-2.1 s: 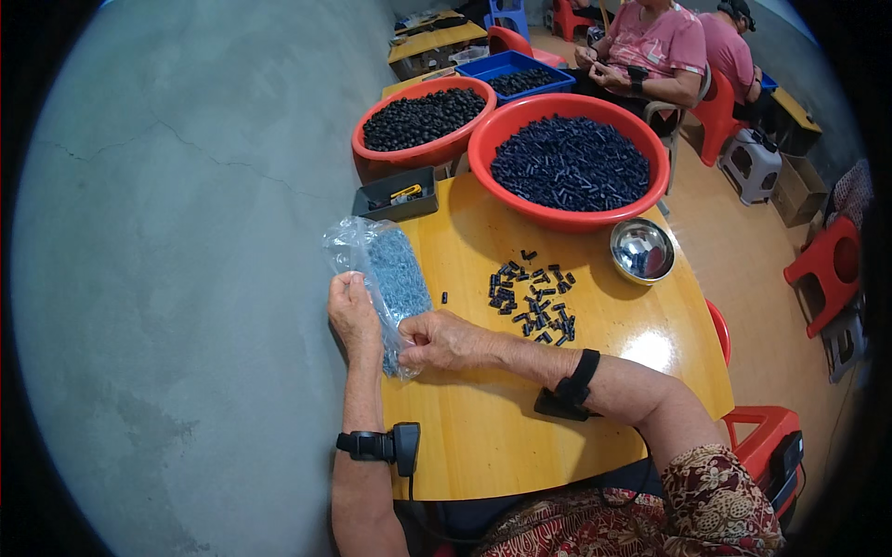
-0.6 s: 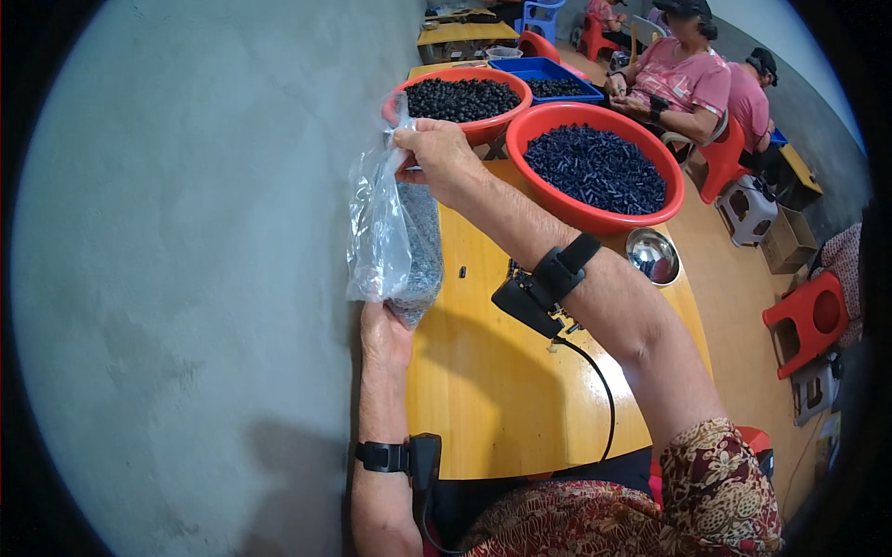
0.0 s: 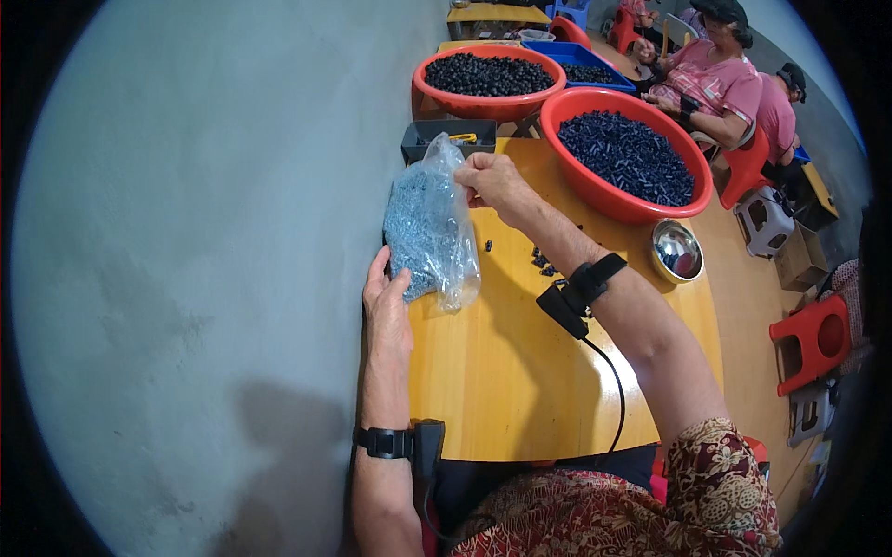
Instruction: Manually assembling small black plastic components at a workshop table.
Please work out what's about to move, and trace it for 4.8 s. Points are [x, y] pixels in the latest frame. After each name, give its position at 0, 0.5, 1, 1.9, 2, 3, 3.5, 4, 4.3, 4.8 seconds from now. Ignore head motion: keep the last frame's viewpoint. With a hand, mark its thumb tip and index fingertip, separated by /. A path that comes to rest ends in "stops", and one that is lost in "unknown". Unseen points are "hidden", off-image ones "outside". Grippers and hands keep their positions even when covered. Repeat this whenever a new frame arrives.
clear plastic bag of small light-blue parts: [426, 230] [437, 208] [449, 224] [451, 228] [447, 239] [442, 227] [438, 225] [439, 224] [440, 225] [438, 242]
left hand: [405, 267]/[390, 248] [410, 219]/[402, 208] [463, 300]/[423, 263] [439, 202]/[409, 179] [430, 197]/[413, 186] [462, 368]/[470, 345] [470, 351]/[478, 334] [464, 311]/[461, 291] [422, 185]/[385, 176] [397, 173]/[406, 180]
right hand: [456, 174]/[460, 180] [463, 164]/[464, 166] [482, 166]/[483, 171] [463, 202]/[471, 208] [460, 207]/[469, 212] [484, 202]/[486, 208] [463, 227]/[465, 230] [473, 219]/[474, 226] [452, 245]/[453, 239] [453, 225]/[455, 214]

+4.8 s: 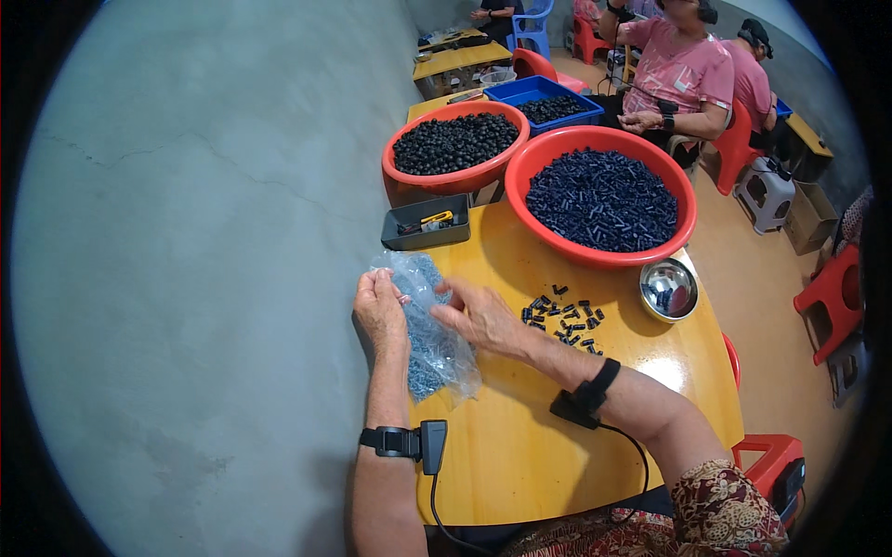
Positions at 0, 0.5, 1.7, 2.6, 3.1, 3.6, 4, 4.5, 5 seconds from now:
clear plastic bag of small light-blue parts: [429, 331] [430, 331] [425, 321] [433, 313] [426, 319] [422, 321] [424, 322] [428, 327] [427, 317]
left hand: [380, 273]/[391, 276] [381, 276]/[388, 277] [428, 282]/[430, 281] [418, 349]/[418, 347] [462, 362]/[451, 363] [407, 338]/[410, 342] [416, 357]/[409, 349] [438, 387]/[418, 369] [408, 347]/[410, 348]
right hand: [438, 316]/[441, 302] [423, 273]/[427, 269] [438, 252]/[445, 257] [469, 249]/[470, 258] [469, 266]/[468, 273] [476, 393]/[478, 383] [486, 399]/[480, 390] [499, 403]/[491, 393] [514, 404]/[507, 395]

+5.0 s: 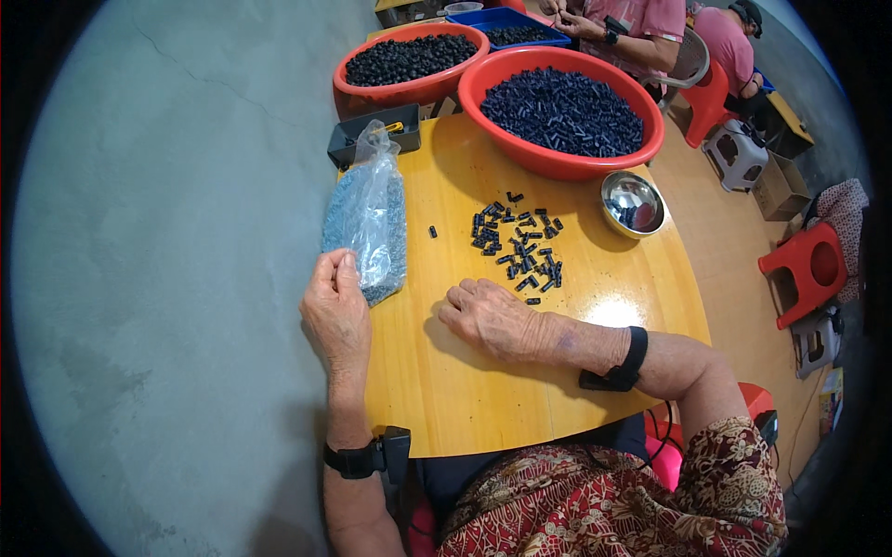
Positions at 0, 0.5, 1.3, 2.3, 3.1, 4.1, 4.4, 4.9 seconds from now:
left hand: [345, 258]/[348, 261] [409, 300]/[404, 280] [381, 283]/[338, 256] [430, 331]/[431, 312] [403, 285]/[369, 256] [312, 216]/[316, 220] [325, 218]/[327, 221] [365, 227]/[364, 228]
right hand: [466, 326]/[458, 316] [466, 323]/[460, 312] [497, 316]/[491, 305] [511, 327]/[503, 315] [537, 352]/[524, 336] [532, 347]/[518, 331] [533, 348]/[521, 332] [538, 345]/[527, 331]

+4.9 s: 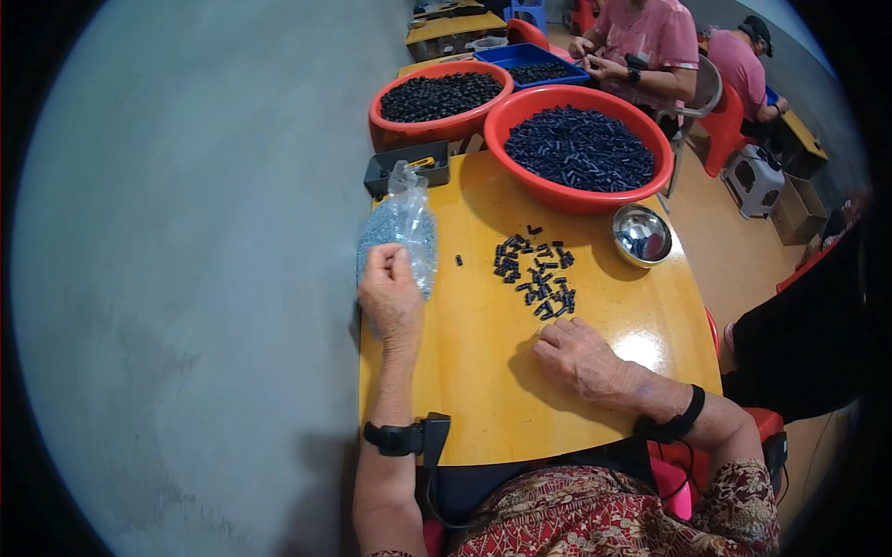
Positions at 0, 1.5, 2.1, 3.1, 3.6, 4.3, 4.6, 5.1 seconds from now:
clear plastic bag of small light-blue parts: [400, 240] [400, 258] [404, 258] [413, 254] stops
left hand: [398, 252]/[397, 253] [437, 279]/[434, 277] [449, 284]/[446, 280] [414, 252]/[417, 224] [410, 244]/[415, 219] [411, 258]/[409, 237] [413, 259]/[407, 236] [394, 268]/[371, 252]
right hand: [551, 366]/[541, 353] [442, 222]/[444, 220] [438, 196]/[447, 196] [456, 203]/[458, 210] [457, 207]/[459, 208] [406, 220]/[409, 216] [388, 234]/[390, 226] [402, 233]/[402, 218]

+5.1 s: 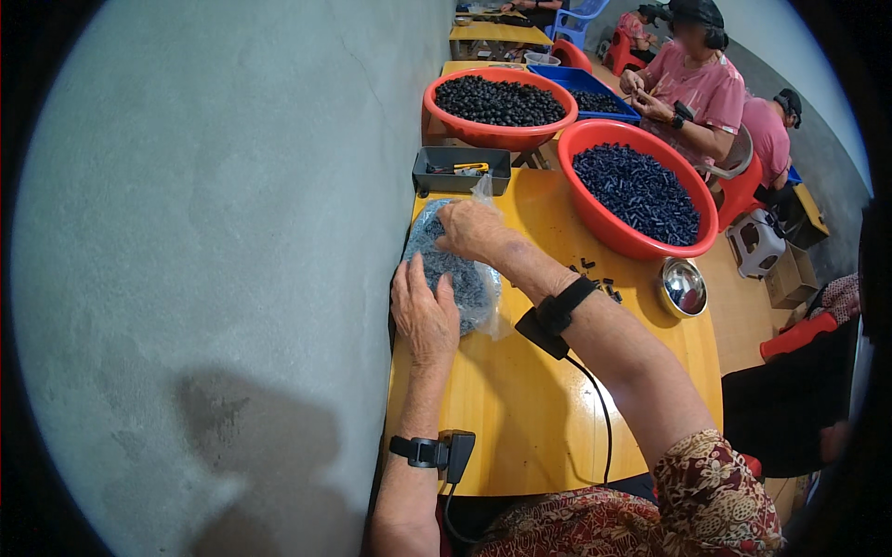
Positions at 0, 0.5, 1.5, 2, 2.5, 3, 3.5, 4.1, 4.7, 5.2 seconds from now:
handful of small light-blue parts: hidden hidden hidden hidden hidden hidden hidden hidden [454, 211] [485, 181]
left hand: [441, 277]/[417, 255] [434, 266]/[413, 250] [436, 256]/[418, 240] [434, 254]/[418, 239] [425, 231]/[415, 226] [425, 216]/[420, 221] stops
right hand: [448, 239]/[448, 222] [446, 250]/[434, 222] [438, 244]/[439, 227] [430, 241]/[435, 223] [423, 238]/[431, 230] [426, 245]/[427, 231] [426, 239]/[429, 238] [433, 216]/[439, 223] [448, 182]/[449, 204] [480, 149]/[482, 167]

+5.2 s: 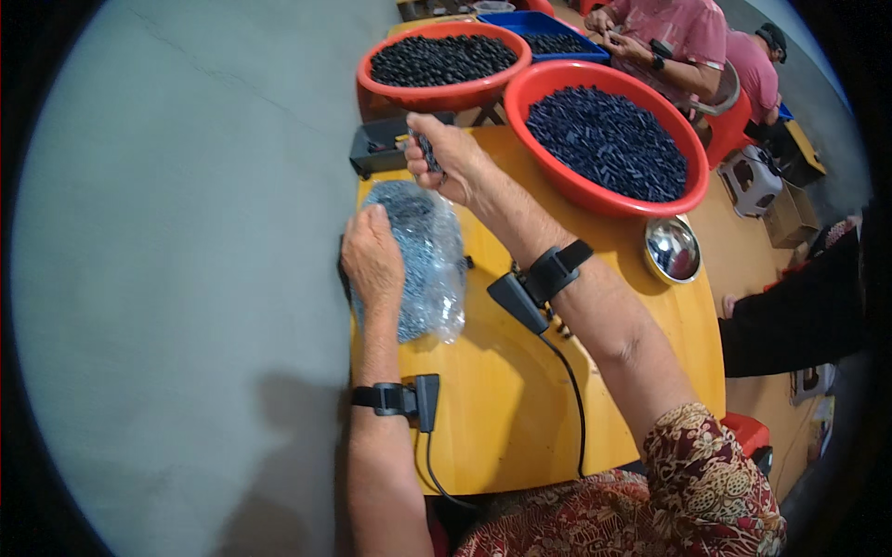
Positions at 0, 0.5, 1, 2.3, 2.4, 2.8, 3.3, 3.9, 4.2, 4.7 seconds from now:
handful of small light-blue parts: [426, 152] [506, 276] hidden [499, 284] [505, 290] stops
left hand: [379, 209]/[376, 212] [380, 206]/[375, 207] [371, 210]/[368, 211] [366, 276]/[361, 263] [372, 273]/[365, 260] [405, 284]/[392, 261] [408, 296]/[410, 270] [408, 246]/[400, 220] [387, 224]/[388, 211] [391, 193]/[390, 191]
right hand: [410, 118]/[416, 139] [484, 274]/[500, 285] [481, 296]/[491, 288] [489, 360]/[474, 324] [503, 371]/[485, 343] [544, 384]/[528, 362] [548, 379]/[530, 360] [547, 374]/[534, 353] [538, 374]/[535, 359] [540, 376]/[537, 364]

